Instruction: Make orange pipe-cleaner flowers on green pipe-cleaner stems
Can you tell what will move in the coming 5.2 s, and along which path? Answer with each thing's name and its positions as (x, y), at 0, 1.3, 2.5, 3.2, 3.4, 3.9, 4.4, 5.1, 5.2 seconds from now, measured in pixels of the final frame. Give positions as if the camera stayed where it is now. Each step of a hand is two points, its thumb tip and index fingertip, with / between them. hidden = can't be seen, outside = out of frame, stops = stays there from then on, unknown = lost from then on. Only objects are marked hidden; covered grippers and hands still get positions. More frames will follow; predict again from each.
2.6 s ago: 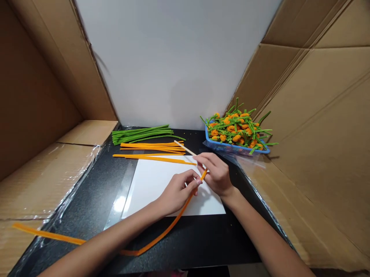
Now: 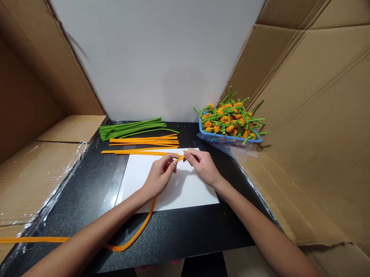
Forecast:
long orange pipe cleaner: (121, 249) (118, 239) (123, 220) (125, 230) (124, 229) (136, 211) (137, 226) (249, 250) (169, 157)
thin wooden stick: (186, 155) (218, 164) (183, 157) (193, 148) (195, 150) (192, 147) (208, 188) (189, 153) (187, 145)
left hand: (178, 161)/(181, 159) (179, 163)/(181, 169) (172, 160)/(175, 162) (176, 159)/(175, 159) (176, 158)/(173, 158) (175, 159)/(175, 159) (180, 178)/(178, 179) (167, 152)/(170, 154) (167, 151)/(168, 153)
right hand: (184, 153)/(184, 164) (181, 162)/(185, 165) (184, 154)/(180, 157) (177, 162)/(174, 164) (177, 163)/(173, 164) (177, 163)/(173, 164) (181, 173)/(184, 176) (174, 160)/(168, 162) (173, 160)/(170, 166)

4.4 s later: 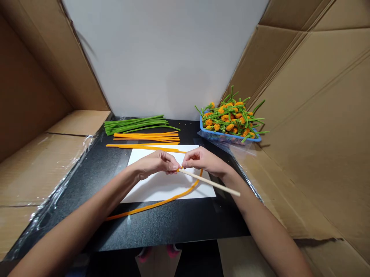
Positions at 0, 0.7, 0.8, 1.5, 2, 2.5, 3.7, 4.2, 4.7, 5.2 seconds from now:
long orange pipe cleaner: (139, 210) (239, 235) (170, 151) (216, 187) (170, 152) (220, 196) (175, 157) (215, 169) (178, 153) (185, 172)
thin wooden stick: (205, 180) (189, 148) (187, 140) (190, 155) (179, 150) (191, 163) (185, 154) (193, 182) (187, 148) (203, 184)
left hand: (179, 170)/(177, 171) (168, 147)/(171, 148) (168, 146)/(169, 148) (170, 158)/(172, 152) (166, 155)/(168, 159) (174, 157)/(170, 169) (170, 154)/(170, 164) (177, 172)/(171, 179) (170, 150)/(168, 160) (180, 172)/(171, 178)
right hand: (181, 166)/(184, 169) (174, 154)/(169, 156) (173, 154)/(170, 160) (171, 156)/(177, 157) (172, 155)/(173, 160) (175, 161)/(187, 164) (172, 169)/(179, 176) (183, 159)/(192, 167) (185, 159)/(196, 170) (184, 162)/(198, 167)

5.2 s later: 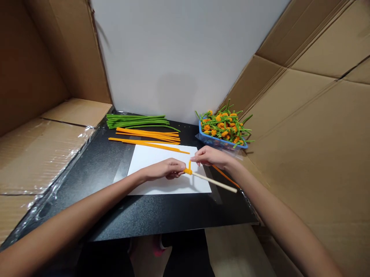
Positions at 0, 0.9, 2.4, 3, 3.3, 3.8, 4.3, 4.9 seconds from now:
long orange pipe cleaner: (190, 168) (191, 163) (190, 167) (189, 162) (189, 161) (193, 167) (188, 155) (190, 156)
thin wooden stick: (207, 179) (194, 169) (198, 168) (201, 165) (192, 161) (202, 169) (194, 155) (199, 156)
left hand: (187, 168)/(177, 174) (185, 167)/(176, 174) (184, 163)/(172, 169) (185, 159)/(174, 166) (181, 159)/(172, 167) (186, 163)/(174, 171) (179, 151)/(170, 159) (182, 153)/(173, 162)
right hand: (189, 159)/(200, 165) (193, 158)/(195, 165) (194, 162)/(195, 167) (192, 165)/(193, 172) (195, 159)/(196, 167) (196, 165)/(200, 173) (191, 168)/(196, 180) (197, 172)/(200, 182)

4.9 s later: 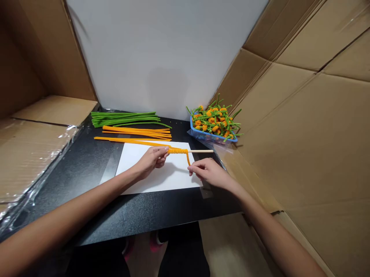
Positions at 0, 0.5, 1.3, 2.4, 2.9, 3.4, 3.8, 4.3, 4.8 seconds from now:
long orange pipe cleaner: (180, 152) (181, 154) (182, 157) (182, 155) (185, 164) (188, 165) (185, 156) (187, 164) (183, 157)
thin wooden stick: (189, 152) (189, 154) (189, 157) (186, 155) (188, 164) (192, 166) (188, 156) (190, 164) (186, 157)
left hand: (172, 149)/(163, 158) (173, 153)/(163, 162) (173, 153)/(163, 163) (169, 151)/(161, 160) (172, 163)/(164, 170) (177, 165)/(165, 171) (174, 156)/(165, 166) (173, 166)/(162, 172) (169, 159)/(164, 165)
right hand: (187, 167)/(191, 177) (189, 167)/(191, 175) (190, 165)/(193, 177) (192, 167)/(191, 175) (196, 162)/(197, 171) (198, 163)/(200, 169) (197, 164)/(195, 168) (202, 159)/(203, 162) (196, 158)/(193, 156)

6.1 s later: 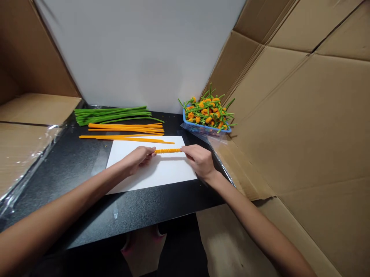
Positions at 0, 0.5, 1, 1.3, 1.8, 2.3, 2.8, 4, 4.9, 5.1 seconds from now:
long orange pipe cleaner: (168, 151) (168, 151) (167, 148) (166, 149) (166, 154) (161, 156) (160, 158) (164, 157) (168, 151) hidden
thin wooden stick: (174, 151) (174, 150) (172, 148) (171, 149) (169, 154) (163, 155) (161, 157) (164, 157) (142, 150) (134, 149)
left hand: (158, 148)/(151, 156) (158, 147)/(151, 154) (158, 147)/(148, 153) (156, 146)/(148, 153) (158, 157)/(152, 165) (157, 157)/(150, 165) (154, 159)/(153, 164) (156, 157)/(157, 161) (161, 159)/(163, 153) (158, 157)/(157, 155)
right hand: (187, 153)/(178, 151) (183, 152)/(184, 147) (184, 150)/(179, 149) (183, 150)/(178, 150) (176, 153)/(173, 153) (166, 156)/(162, 156) (162, 159)/(161, 158) (168, 161)/(161, 160) (163, 154)/(165, 152) (162, 156)/(160, 152)

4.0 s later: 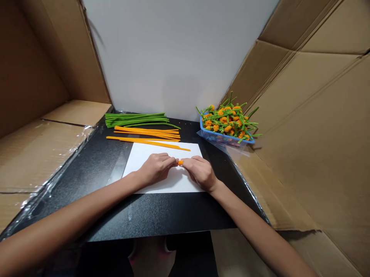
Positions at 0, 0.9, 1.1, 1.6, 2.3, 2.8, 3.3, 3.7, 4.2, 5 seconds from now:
long orange pipe cleaner: (180, 162) (184, 157) hidden hidden hidden hidden (161, 140) (162, 142) (167, 144) (167, 142)
thin wooden stick: (180, 162) (159, 153) (152, 152) (179, 155) (197, 151) (208, 148) stops
curved green pipe cleaner: (153, 124) (153, 124) (153, 124) (153, 124) (153, 124) (162, 119) (203, 143) (206, 144) (201, 147) (207, 154)
left hand: (172, 161)/(173, 167) (177, 165)/(179, 158) (174, 162)/(172, 160) (165, 156)/(163, 155) (164, 150)/(158, 150) (161, 147)/(158, 146) (160, 143)/(158, 143) (161, 143)/(158, 145) (165, 148)/(163, 148) (165, 145)/(162, 148)
right hand: (185, 167)/(177, 165) (179, 160)/(181, 158) (178, 161)/(177, 158) (191, 154)/(187, 152) (177, 132)/(178, 134) (146, 119)/(141, 120) (179, 139)/(175, 141) (180, 140)/(177, 141) (173, 144)/(169, 146) (178, 144)/(176, 145)

